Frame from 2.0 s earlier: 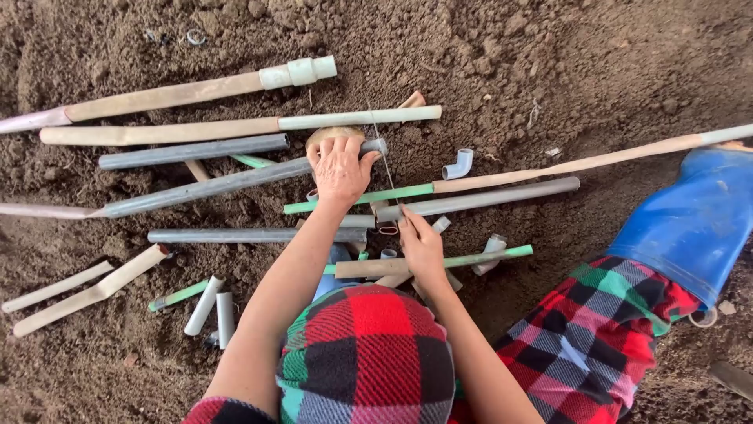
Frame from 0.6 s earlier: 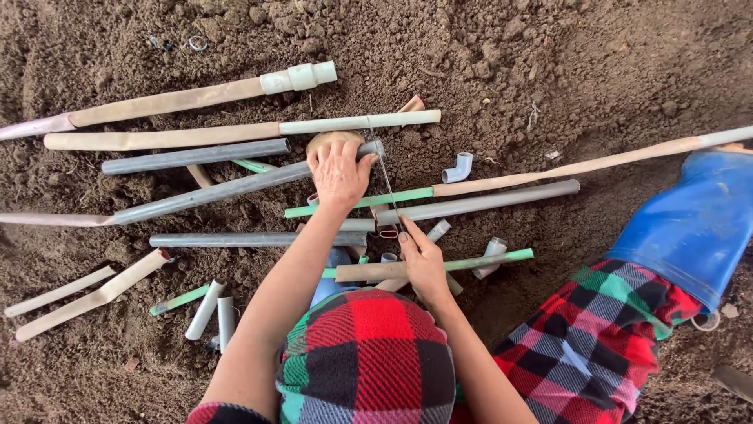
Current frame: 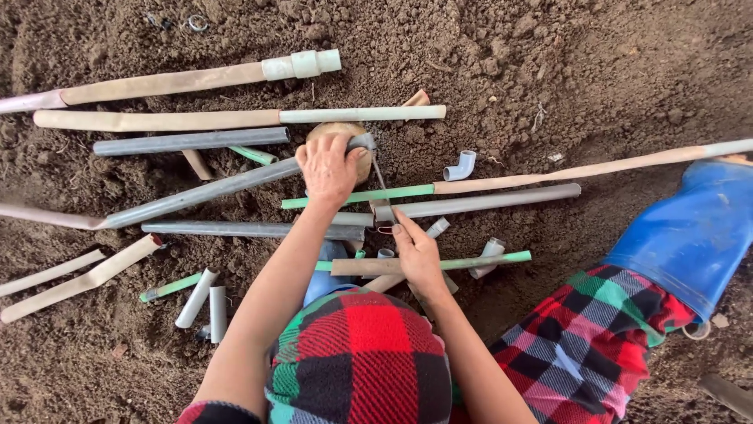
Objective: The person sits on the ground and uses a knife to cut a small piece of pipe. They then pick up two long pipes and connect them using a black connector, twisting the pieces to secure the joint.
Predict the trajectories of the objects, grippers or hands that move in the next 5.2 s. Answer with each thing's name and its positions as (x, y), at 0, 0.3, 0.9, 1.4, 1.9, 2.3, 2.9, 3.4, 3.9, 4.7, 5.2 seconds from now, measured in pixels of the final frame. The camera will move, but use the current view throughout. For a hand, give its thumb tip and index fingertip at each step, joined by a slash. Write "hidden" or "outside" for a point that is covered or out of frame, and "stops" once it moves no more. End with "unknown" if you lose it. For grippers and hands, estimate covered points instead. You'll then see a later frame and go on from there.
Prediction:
thin saw-blade knife: (382, 188) (379, 190) (372, 161) (373, 159) (376, 161) (384, 186) (379, 163) (380, 167) (380, 179) (375, 160) (374, 159)
blue-grey pipe with pink flat hose: (221, 187) (216, 193) (216, 202) (218, 202) (219, 200) (220, 201) (219, 200) (218, 196) stops
left hand: (365, 151)/(348, 138) (363, 160)/(349, 145) (365, 163)/(352, 154) (366, 163)/(353, 155) (368, 164)/(355, 155) (368, 163)/(353, 154) (367, 165)/(354, 154) (370, 164)/(354, 150) (367, 160)/(352, 146) stops
right hand: (396, 228)/(395, 213) (395, 231)/(393, 215) (386, 203)/(387, 187) (386, 204)/(386, 187) (387, 205)/(387, 189) (395, 229)/(397, 214) (387, 207)/(388, 189) (390, 208)/(391, 191) (395, 224)/(394, 205) (387, 208)/(388, 188) (385, 205)/(387, 187)

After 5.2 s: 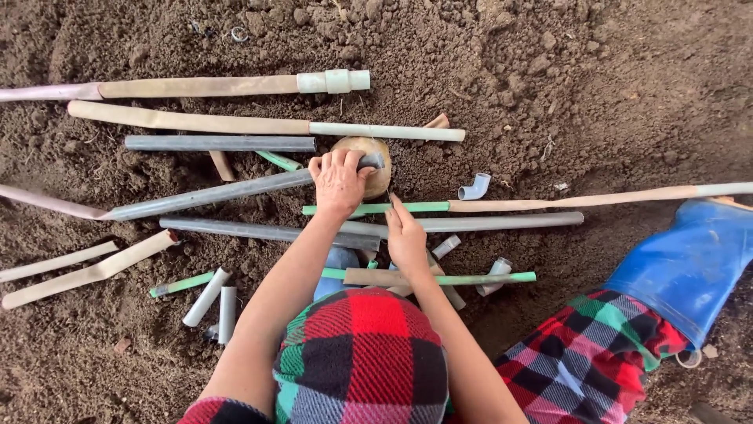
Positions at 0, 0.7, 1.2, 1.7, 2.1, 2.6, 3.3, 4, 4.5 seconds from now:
thin saw-blade knife: (384, 168) (392, 196) (394, 196) (391, 194) (393, 194) (388, 195) (388, 196) (382, 164) (383, 168)
left hand: (374, 170)/(360, 155) (376, 168)/(363, 154) (379, 172)/(367, 157) (343, 195)/(340, 153) (345, 195)/(349, 153) (374, 173)/(362, 156) stops
right hand: (390, 212)/(393, 196) (402, 242)/(404, 225) (404, 240)/(404, 221) (401, 233)/(403, 213) (405, 234)/(408, 214) (400, 235)/(398, 219) (396, 234)/(397, 219) (391, 209)/(391, 192) (390, 213)/(393, 195)

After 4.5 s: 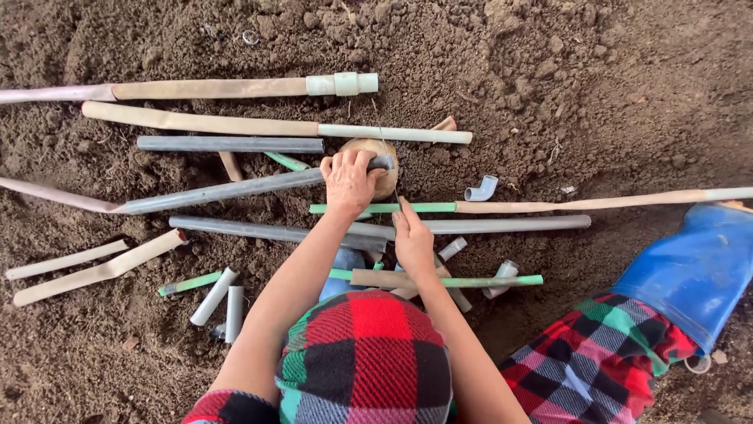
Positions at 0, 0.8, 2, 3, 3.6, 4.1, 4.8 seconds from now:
thin saw-blade knife: (392, 171) (398, 198) (393, 169) (394, 171) (392, 163) stops
right hand: (399, 215)/(402, 197) (407, 244)/(408, 226) (403, 214)/(404, 197) (405, 215)/(407, 196) (400, 205)/(404, 186) (404, 209)/(404, 190) (402, 212)/(402, 190)

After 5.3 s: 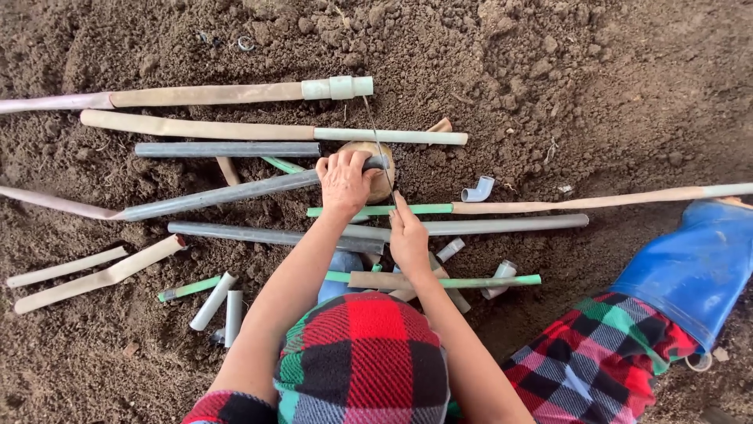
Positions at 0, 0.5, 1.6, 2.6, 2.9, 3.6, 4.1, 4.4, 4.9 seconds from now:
thin saw-blade knife: (385, 167) (383, 166) (384, 179) (394, 182) (396, 153) (594, 261) (663, 295) (720, 337) (645, 334)
blue-grey pipe with pink flat hose: (235, 193) (233, 195) (224, 185) (231, 181) (234, 184) (211, 191) stops
long tan hose with green pipe end: (506, 207) (506, 207) (506, 207) (506, 207) (506, 207) (506, 207) (513, 185) (538, 203) (536, 202)
long pale pipe with taped hose joints: (730, 190) (730, 190) (730, 190) (730, 190) (730, 190) (730, 190) outside outside outside
left hand: (376, 173)/(365, 158) (373, 172)/(363, 160) (376, 163)/(364, 150) (374, 156)/(361, 146) (374, 158)/(363, 148) (408, 178)/(409, 156) (444, 191)/(440, 175) (475, 198)/(468, 182) (438, 193)/(434, 170)
right hand: (398, 216)/(398, 192) (393, 209)/(394, 186) (396, 212)/(396, 192) (403, 230)/(402, 215) (398, 204)/(396, 187) (538, 313)/(543, 291) (547, 304)/(539, 282) (567, 313)/(563, 298) (547, 298)/(545, 287)

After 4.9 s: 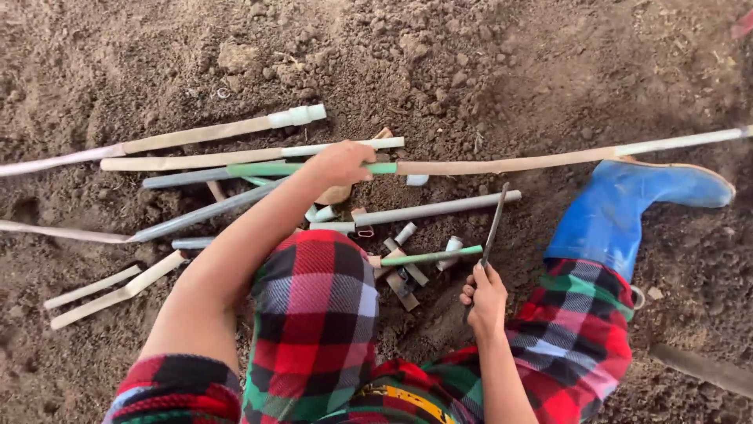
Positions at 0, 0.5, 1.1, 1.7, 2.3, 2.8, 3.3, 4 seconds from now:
thin saw-blade knife: (493, 236) (391, 238) stops
long tan hose with green pipe end: (433, 168) (414, 166) (406, 156) (321, 137) (257, 171) (126, 188) (238, 141) (192, 200)
long pale pipe with taped hose joints: (735, 134) outside outside outside (738, 186) (704, 181) (639, 213) (596, 196)
left hand: (373, 178)/(371, 164) (336, 167)/(342, 154) (339, 164)/(336, 142) (380, 175)/(381, 140) (248, 190)/(231, 176) (103, 219)/(80, 227) (321, 161)/(317, 137) (338, 151)/(328, 148)
right hand: (480, 264)/(482, 259) (422, 256)/(436, 239) (555, 150)/(540, 158) (466, 129)/(462, 144) (580, 153)/(562, 158) (558, 149)/(545, 155) (463, 147)/(456, 159) (556, 166)/(527, 169)

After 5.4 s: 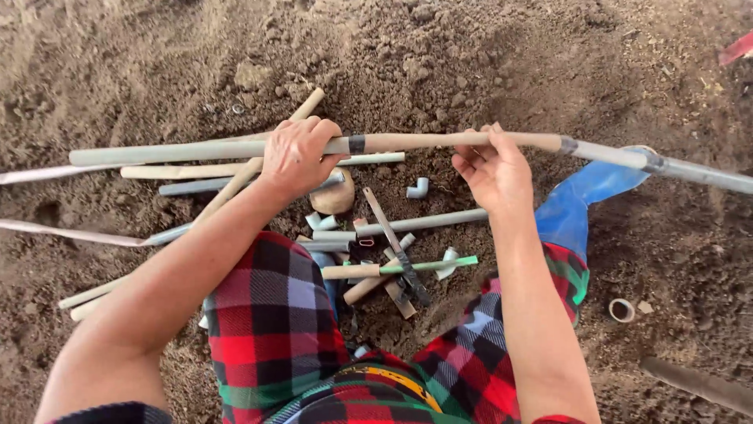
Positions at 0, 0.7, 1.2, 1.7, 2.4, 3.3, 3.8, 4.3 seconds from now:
long pale pipe with taped hose joints: (476, 139) (464, 140) (456, 148) (454, 148) (458, 150) (463, 195) (467, 219) (464, 201)
left hand: (345, 155)/(334, 136) (349, 165)/(341, 145) (351, 168)/(338, 153) (352, 170)/(338, 154) (351, 172)/(341, 155) (359, 185)/(353, 163) (358, 177)/(353, 163) (353, 181)/(344, 167)
right hand: (495, 127)/(491, 131) (393, 160)/(395, 170) (361, 167)/(366, 153) (361, 167)/(362, 155) (365, 169)/(373, 169) (383, 195)/(383, 173) (382, 198)/(385, 187) (386, 191)/(389, 169)

